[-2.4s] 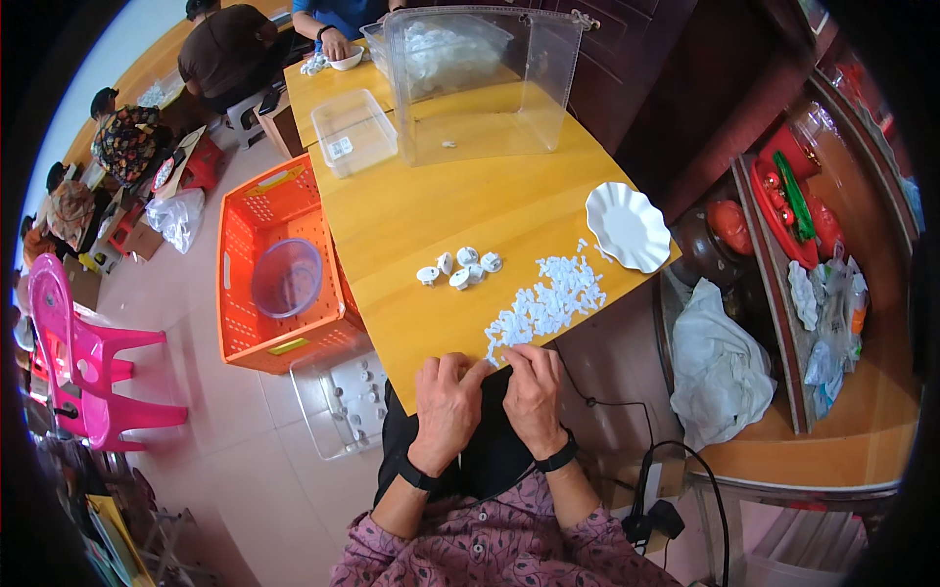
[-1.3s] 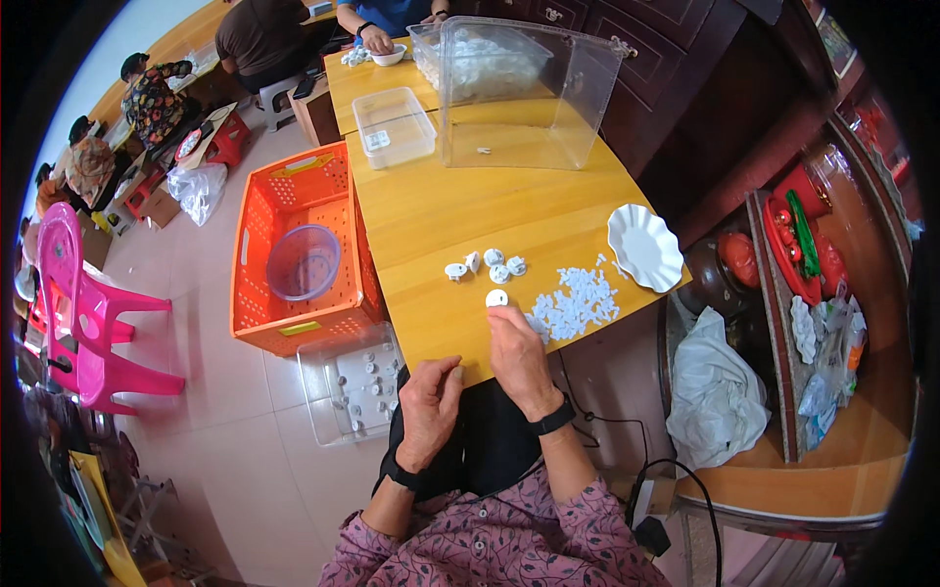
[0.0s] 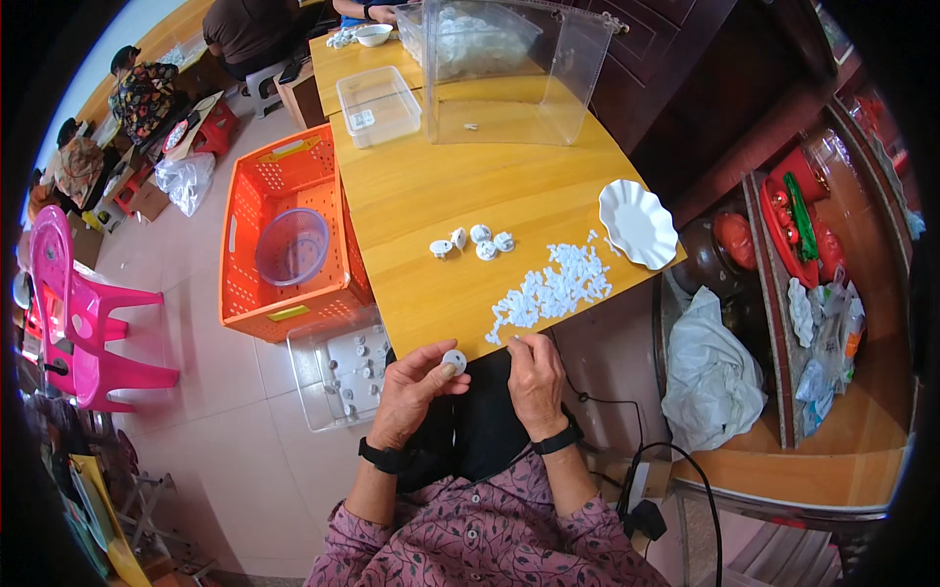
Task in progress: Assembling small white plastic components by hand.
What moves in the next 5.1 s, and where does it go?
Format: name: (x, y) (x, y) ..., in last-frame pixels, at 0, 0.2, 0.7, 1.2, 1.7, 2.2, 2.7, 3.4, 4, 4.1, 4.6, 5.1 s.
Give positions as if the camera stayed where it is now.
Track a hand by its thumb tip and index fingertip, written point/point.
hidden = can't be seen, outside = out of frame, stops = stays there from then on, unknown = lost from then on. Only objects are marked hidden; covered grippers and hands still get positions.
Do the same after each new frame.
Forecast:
round white plastic component: (454, 362) (454, 364) (461, 363) (465, 367) (464, 370) (466, 373) (468, 377) (464, 374) (464, 378) (464, 378) (460, 377) (351, 353)
small white plastic pin: hidden hidden (504, 360) (481, 374) hidden hidden hidden hidden hidden hidden hidden hidden
left hand: (448, 367)/(453, 343) (450, 367)/(455, 345) (451, 370)/(460, 344) (454, 377)/(461, 347) (452, 379)/(458, 351) (460, 388)/(462, 355) (465, 393)/(465, 363) (463, 390)/(461, 360) (465, 392)/(465, 365) (466, 392)/(466, 366) (462, 393)/(462, 365) (351, 357)/(349, 347)
right hand: (516, 353)/(514, 337) (518, 350)/(518, 340) (510, 359)/(508, 352) (485, 374)/(488, 366) (482, 381)/(489, 378) (481, 382)/(490, 378) (479, 383)/(487, 382) (476, 385)/(482, 379) (477, 384)/(484, 381) (476, 384)/(483, 381) (474, 381)/(478, 382) (491, 370)/(495, 366)

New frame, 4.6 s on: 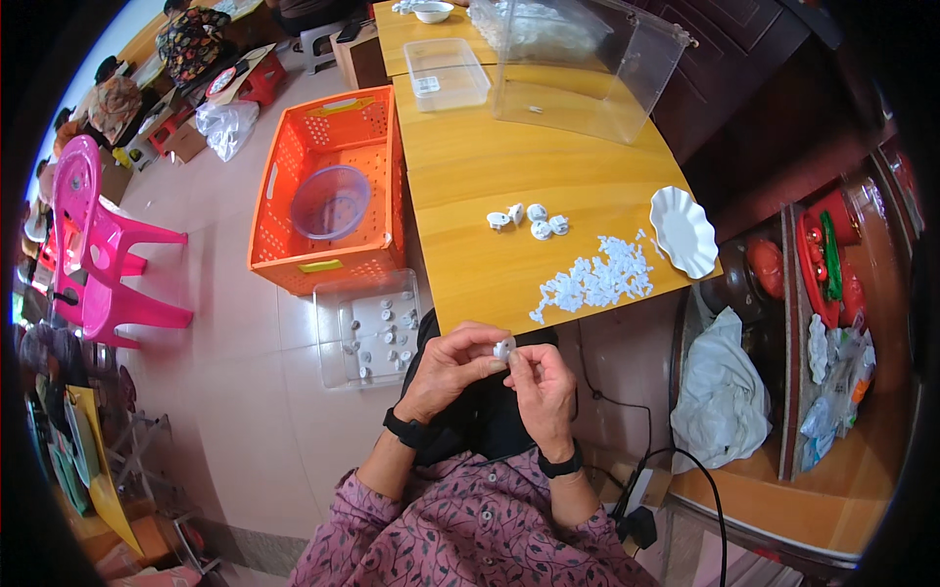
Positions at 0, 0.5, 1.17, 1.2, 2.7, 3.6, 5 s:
round white plastic component: (502, 349) (387, 312) hidden hidden hidden hidden hidden
left hand: (500, 366)/(504, 338) (386, 316)/(384, 307) (365, 322)/(367, 322) (366, 319)/(368, 318) (507, 244)/(508, 239) (488, 315)/(501, 298) (506, 321)/(515, 299)
right hand: (513, 356)/(515, 358) (529, 349)/(534, 345) (554, 335)/(554, 314) (554, 336)/(555, 314) unknown

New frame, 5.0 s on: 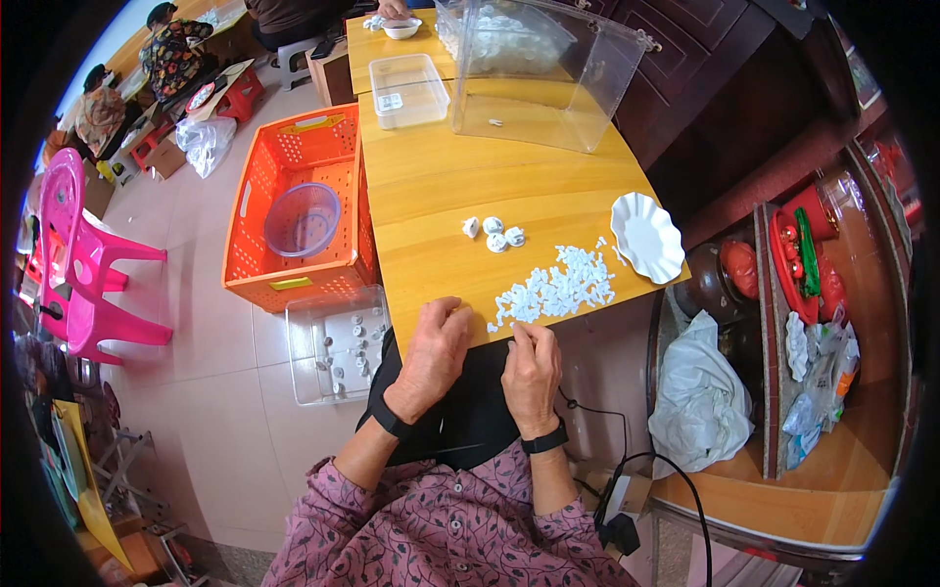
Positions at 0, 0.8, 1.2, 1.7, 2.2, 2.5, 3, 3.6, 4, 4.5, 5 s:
round white plastic component: (455, 233) (455, 233) (455, 233) (449, 315) (456, 318) (461, 323) (471, 347) (466, 360) (467, 362) (463, 367) (464, 374)
left hand: (464, 333)/(472, 312) (478, 357)/(469, 353) (470, 362)/(462, 365) (443, 325)/(433, 306) (455, 330)/(452, 309) (458, 337)/(455, 314) (465, 362)/(465, 337) (460, 377)/(463, 345) (461, 382)/(464, 349) (465, 387)/(466, 356) (465, 392)/(468, 363)
right hand: (517, 343)/(519, 328) (496, 360)/(493, 362) (482, 365)/(482, 350) (490, 365)/(489, 357) (495, 363)/(495, 355) (499, 363)/(499, 356) (492, 352)/(493, 345) (482, 370)/(488, 368) (478, 369)/(484, 366) (475, 371)/(482, 370) (477, 372)/(483, 376)

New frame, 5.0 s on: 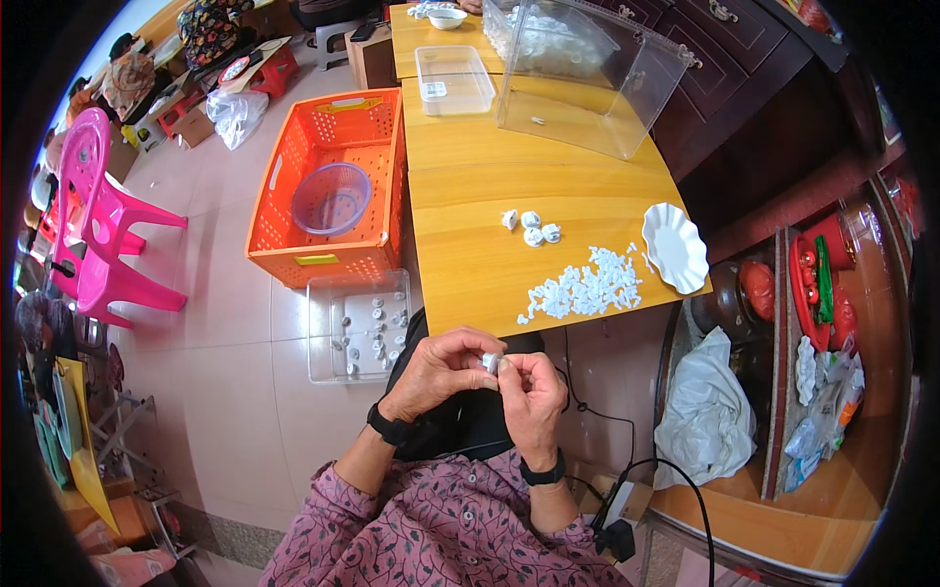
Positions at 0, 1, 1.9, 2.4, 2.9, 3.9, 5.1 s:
round white plastic component: (491, 362) (485, 359) (480, 364) (375, 314) hidden hidden hidden
round white plastic component: (510, 219) (510, 219) (510, 219) (510, 219) (510, 219) (510, 219) (506, 242)
left hand: (491, 380)/(496, 351) (487, 374)/(490, 346) (486, 379)/(491, 354) (372, 313)/(370, 310) (361, 314)/(361, 312) (497, 271)/(492, 259) (501, 252)/(502, 237)
right hand: (505, 362)/(510, 365) (502, 365)/(504, 365) (497, 362)/(496, 366) (515, 353)/(518, 351) (529, 339)/(531, 324) (537, 338)/(539, 320) (539, 336)/(542, 325)

